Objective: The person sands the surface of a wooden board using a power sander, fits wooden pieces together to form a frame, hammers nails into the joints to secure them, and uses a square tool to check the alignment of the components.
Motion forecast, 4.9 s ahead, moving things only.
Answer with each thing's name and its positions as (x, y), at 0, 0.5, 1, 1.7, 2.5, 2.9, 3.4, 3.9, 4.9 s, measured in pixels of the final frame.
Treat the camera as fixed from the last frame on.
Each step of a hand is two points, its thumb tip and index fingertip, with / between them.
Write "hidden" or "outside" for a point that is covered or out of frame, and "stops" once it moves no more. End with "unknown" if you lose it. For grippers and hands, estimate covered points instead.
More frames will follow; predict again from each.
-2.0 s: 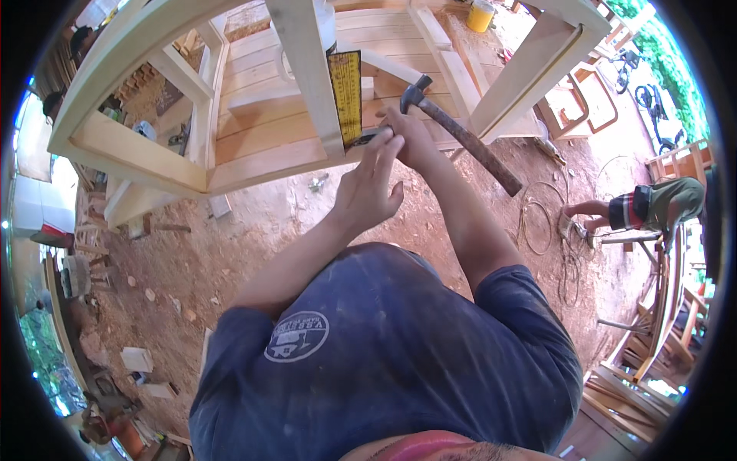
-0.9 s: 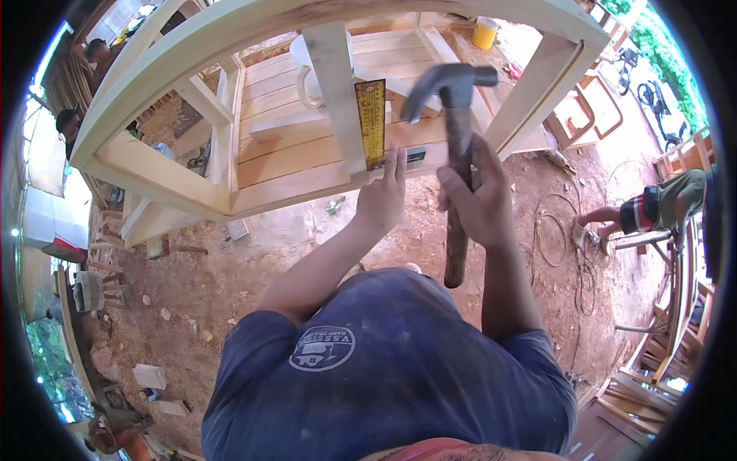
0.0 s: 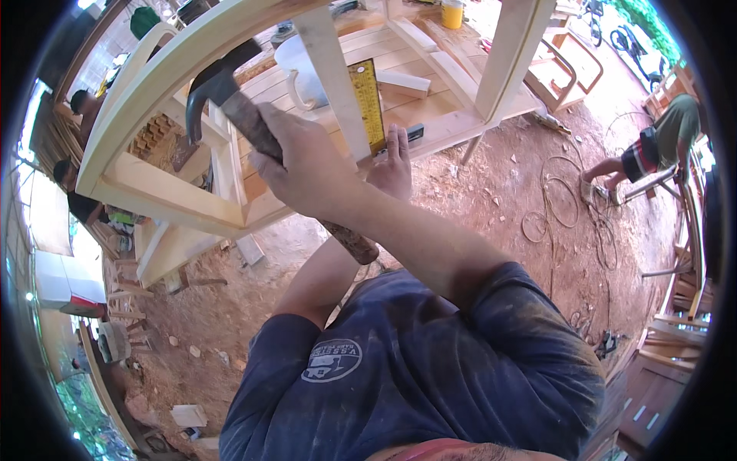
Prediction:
claw hammer with wooden handle: (276, 152) (286, 140) (287, 141) (284, 151) (477, 151) (454, 114) (455, 114) (433, 101) (454, 114)
try square with yellow blade: (370, 116) (360, 116) (359, 114) (356, 115) (379, 112) (392, 146) (353, 211) (326, 130) (336, 132)
left hand: (393, 168)/(394, 132) (396, 172)/(393, 131) (399, 174)/(395, 132) (398, 173)/(393, 131) (419, 158)/(404, 136) (436, 211)/(425, 187) (324, 257)/(320, 245) (297, 194)/(295, 184) (318, 180)/(315, 169)
right hand: (260, 150)/(267, 105) (260, 151)/(272, 100) (265, 155)/(277, 101) (265, 166)/(271, 114) (457, 135)/(458, 128) (435, 105)/(432, 96) (431, 103)/(431, 100) (421, 118)/(411, 93) (375, 167)/(364, 142)

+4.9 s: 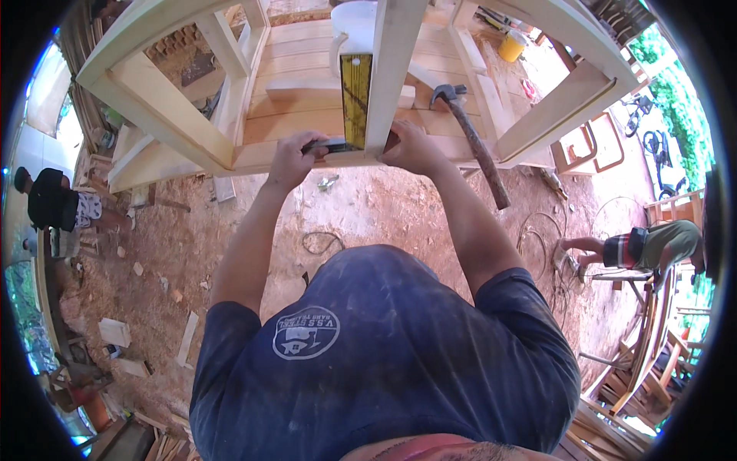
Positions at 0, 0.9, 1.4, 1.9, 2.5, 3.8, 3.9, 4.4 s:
claw hammer with wooden handle: (474, 142) hidden hidden hidden hidden (465, 114) (461, 111) (457, 112)
right hand: (380, 159)/(377, 131) outside outside outside (406, 50)/(403, 38) (470, 86)/(452, 83) (464, 80)/(445, 80) (465, 74)/(447, 80)

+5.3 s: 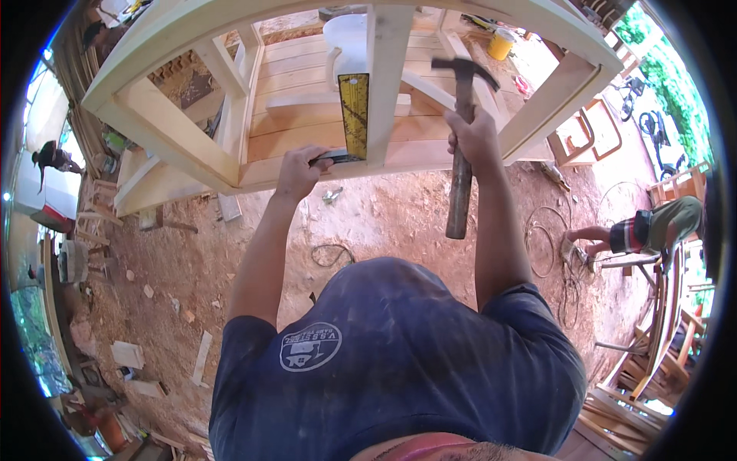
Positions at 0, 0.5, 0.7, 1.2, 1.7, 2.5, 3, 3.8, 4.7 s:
claw hammer with wooden handle: (463, 144) (465, 163) (467, 164) (471, 155) stops
try square with yellow blade: (355, 124) (350, 126) (344, 134) (409, 214) (467, 127) (387, 118) (384, 120) (369, 222) (188, 196)
left hand: (328, 162)/(329, 151) (328, 164)/(329, 153) (327, 175)/(324, 169) (392, 238)/(396, 231) (367, 104)/(352, 90) (391, 6)/outside (369, 5)/outside (377, 66)/(362, 36) (195, 208)/(200, 213)
right hand: (445, 113)/(453, 117) (449, 139)/(458, 142) (456, 144)/(468, 143) (411, 247)/(384, 226) (441, 155)/(433, 150) (411, 149)/(404, 146) (411, 151)/(405, 146) (397, 233)/(388, 233) (235, 236)/(227, 225)

